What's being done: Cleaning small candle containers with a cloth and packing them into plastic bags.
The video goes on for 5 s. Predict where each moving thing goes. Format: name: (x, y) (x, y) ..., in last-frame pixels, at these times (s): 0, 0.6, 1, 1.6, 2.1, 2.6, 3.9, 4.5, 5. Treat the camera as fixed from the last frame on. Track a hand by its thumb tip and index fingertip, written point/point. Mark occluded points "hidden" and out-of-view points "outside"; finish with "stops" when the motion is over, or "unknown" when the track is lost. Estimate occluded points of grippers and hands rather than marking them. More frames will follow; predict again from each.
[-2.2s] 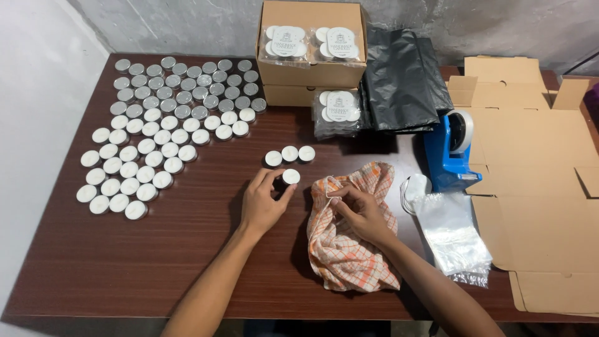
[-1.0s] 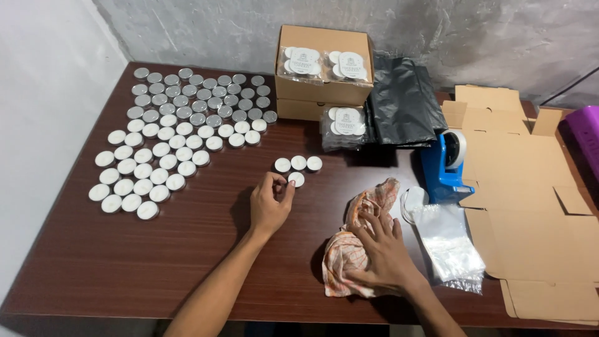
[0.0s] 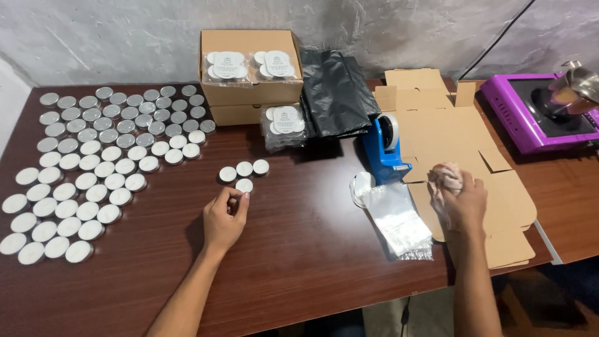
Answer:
orange and white checked cloth: (446, 187) (460, 191) stops
white tealight candle: (261, 167) (261, 167) (261, 167) (261, 167) (261, 167) (261, 167) (262, 164) (302, 170) (317, 173)
white tealight candle: (244, 168) (244, 168) (244, 168) (244, 168) (244, 168) (244, 168) (244, 167) (285, 173) (300, 173)
white tealight candle: (227, 174) (227, 174) (227, 174) (227, 174) (227, 174) (227, 174) (228, 173) (270, 176) (284, 176)
small clear plastic bag: (397, 217) (397, 217) (393, 213) (336, 213) (273, 204) (268, 190) (185, 169) (216, 174) (248, 189)
left hand: (247, 196)/(242, 204) (246, 197)/(242, 204) (245, 197)/(242, 202) (265, 224)/(286, 214) (256, 203)/(267, 190) (254, 199)/(260, 182) (181, 178)/(184, 174) (208, 181)/(210, 174) (242, 192)/(243, 187)
right hand: (443, 185)/(454, 174) (382, 241)/(396, 219) (392, 236)/(390, 227) (361, 219)/(362, 215) (307, 210)/(315, 177) (296, 196)/(301, 183) (233, 210)/(224, 180) (273, 213)/(266, 183) (319, 189)/(318, 162)

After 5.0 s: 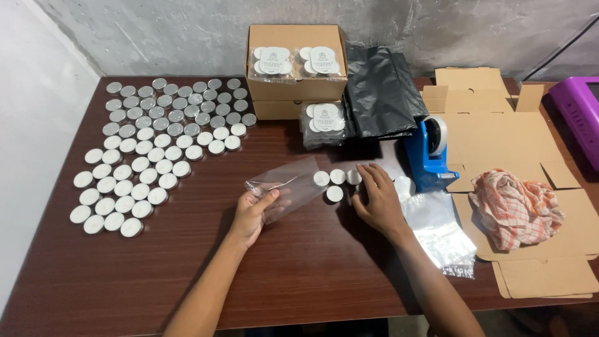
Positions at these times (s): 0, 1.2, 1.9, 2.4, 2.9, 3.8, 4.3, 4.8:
white tealight candle: (335, 194) (335, 194) (335, 194) (335, 194) (344, 188) (343, 202) (324, 217) (307, 207)
white tealight candle: (354, 176) (341, 201) (310, 224) (286, 210) (291, 213) (299, 221) (304, 227) (300, 226)
small clear plastic bag: (285, 188) (306, 206) (323, 210) (296, 193) (302, 195) (314, 208) (320, 213) (319, 212)
left hand: (279, 190)/(280, 185) (299, 208)/(303, 199) (299, 203)/(312, 200) (271, 187)/(289, 177) (278, 188)/(295, 181) (297, 201)/(310, 191) (306, 208)/(320, 204) (306, 209)/(319, 207)
right hand: (355, 193)/(357, 165) (342, 215)/(339, 189) (347, 210)/(340, 198) (338, 201)/(349, 188) (340, 197)/(349, 184) (341, 216)/(340, 191) (336, 219)/(332, 202) (348, 214)/(330, 198)

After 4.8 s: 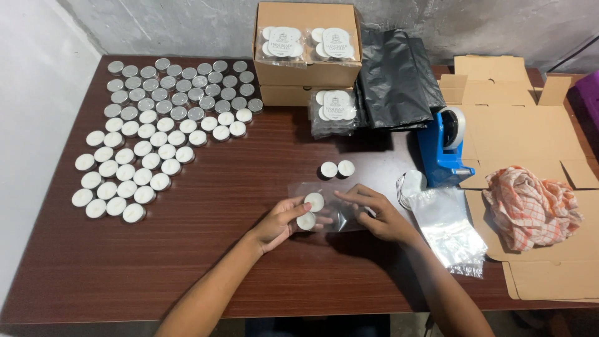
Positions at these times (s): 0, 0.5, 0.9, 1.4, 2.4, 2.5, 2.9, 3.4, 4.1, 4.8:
white tealight candle: (314, 201) (286, 188) (287, 186) (293, 189) (305, 201) (305, 200) (280, 183) (276, 180) (291, 189) (295, 192)
white tealight candle: (306, 220) (294, 207) (293, 206) (297, 208) (306, 220) (306, 220) (289, 202) (285, 199) (296, 208) (297, 212)
white tealight candle: (345, 168) (345, 168) (352, 177) (369, 175) (333, 217) (325, 220) (305, 195) (301, 190) (314, 204) (317, 210)
white tealight candle: (328, 168) (328, 168) (328, 168) (328, 168) (328, 168) (328, 168) (328, 168) (347, 183) (369, 187) (363, 191)
small clear plastic bag: (327, 207) (310, 185) (308, 186) (314, 194) (326, 208) (326, 208) (302, 179) (298, 175) (313, 191) (317, 197)
left hand: (313, 203)/(326, 201) (296, 190)/(307, 181) (293, 185)/(309, 180) (297, 187)/(314, 181) (310, 203)/(322, 201) (311, 201)/(322, 199) (284, 183)/(298, 172) (274, 179)/(293, 170) (294, 189)/(311, 181) (297, 193)/(315, 185)
right hand: (356, 209)/(338, 193) (352, 193)/(349, 172) (353, 190)/(361, 174) (363, 185)/(371, 169) (348, 220)/(339, 194) (351, 215)/(341, 197) (341, 197)/(340, 173) (344, 196)/(354, 186) (364, 198)/(366, 176) (360, 204)/(360, 180)

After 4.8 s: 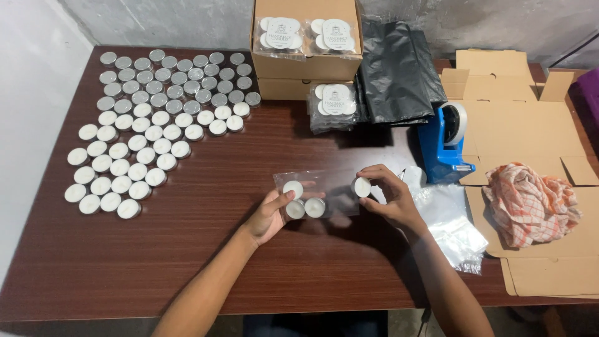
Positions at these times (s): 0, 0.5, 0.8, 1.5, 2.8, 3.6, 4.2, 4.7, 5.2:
white tealight candle: (293, 189) (305, 199) (303, 197) (299, 197) (323, 224) (321, 221) stops
white tealight candle: (295, 209) (305, 218) (304, 217) (303, 217) (342, 223) (339, 221) stops
white tealight candle: (314, 207) (324, 218) (324, 216) (323, 216) (344, 208) (341, 206) stops
white tealight candle: (362, 187) (344, 201) (333, 198) (320, 196) (325, 209) (323, 207) stops
small clear plastic bag: (315, 194) (326, 205) (325, 204) (323, 201) (331, 204) (328, 202) (322, 197) stops
white printed paper label: (413, 179) (413, 179) (413, 179) (413, 179) (413, 179) (413, 179) (409, 182) (407, 182) (361, 152)
left hand: (295, 190)/(313, 181) (310, 205)/(322, 193) (311, 203)/(322, 193) (312, 201)/(316, 195) (311, 201)/(314, 196) (310, 195)/(324, 186) (304, 191)/(320, 180) (304, 193)/(320, 179) (310, 200)/(320, 182)
right hand: (359, 201)/(359, 176) (348, 214)/(342, 186) (347, 206)/(342, 188) (363, 193)/(339, 190) (350, 188)/(344, 189) (349, 187)/(342, 188) (411, 188)/(415, 168) (417, 174)/(414, 165) (374, 140)/(368, 132)

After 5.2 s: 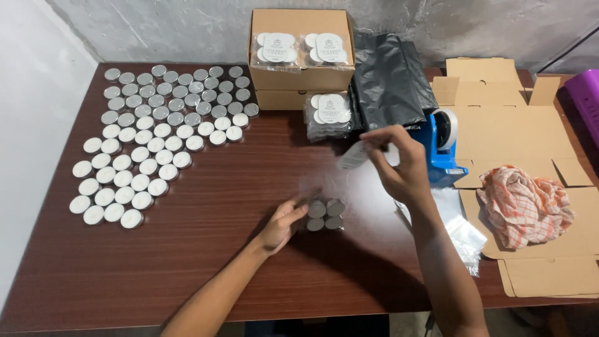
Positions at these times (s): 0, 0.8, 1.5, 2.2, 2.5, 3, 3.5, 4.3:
white printed paper label: (355, 155) (327, 179) (324, 203) (323, 207) (324, 211) (323, 214) (324, 216) (324, 222)
right hand: (369, 144)/(362, 137) (327, 168)/(320, 163) (330, 188)/(324, 189) (324, 192)/(328, 193) (322, 194)/(332, 194) (316, 189)/(337, 204) (312, 193)/(332, 207) (301, 208)/(327, 210)

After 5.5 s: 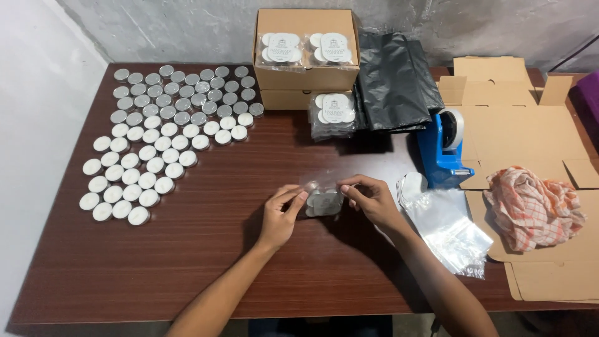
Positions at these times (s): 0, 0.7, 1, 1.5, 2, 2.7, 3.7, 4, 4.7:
small clear plastic bag: (323, 197) (324, 190) (326, 185) (326, 189) (326, 190) (327, 199) stops
left hand: (306, 194)/(309, 190) (305, 197)/(306, 186) (305, 196)/(305, 199) (307, 199)/(305, 206) (304, 195)/(305, 202) (314, 208)/(317, 191) (312, 204)/(311, 194) stops
right hand: (341, 188)/(337, 184) (346, 187)/(344, 184) (348, 187)/(347, 190) (347, 190)/(350, 194) (339, 199)/(337, 186) (336, 205)/(334, 193) (333, 205)/(337, 184) (450, 152)/(454, 151) (464, 163)/(463, 165)

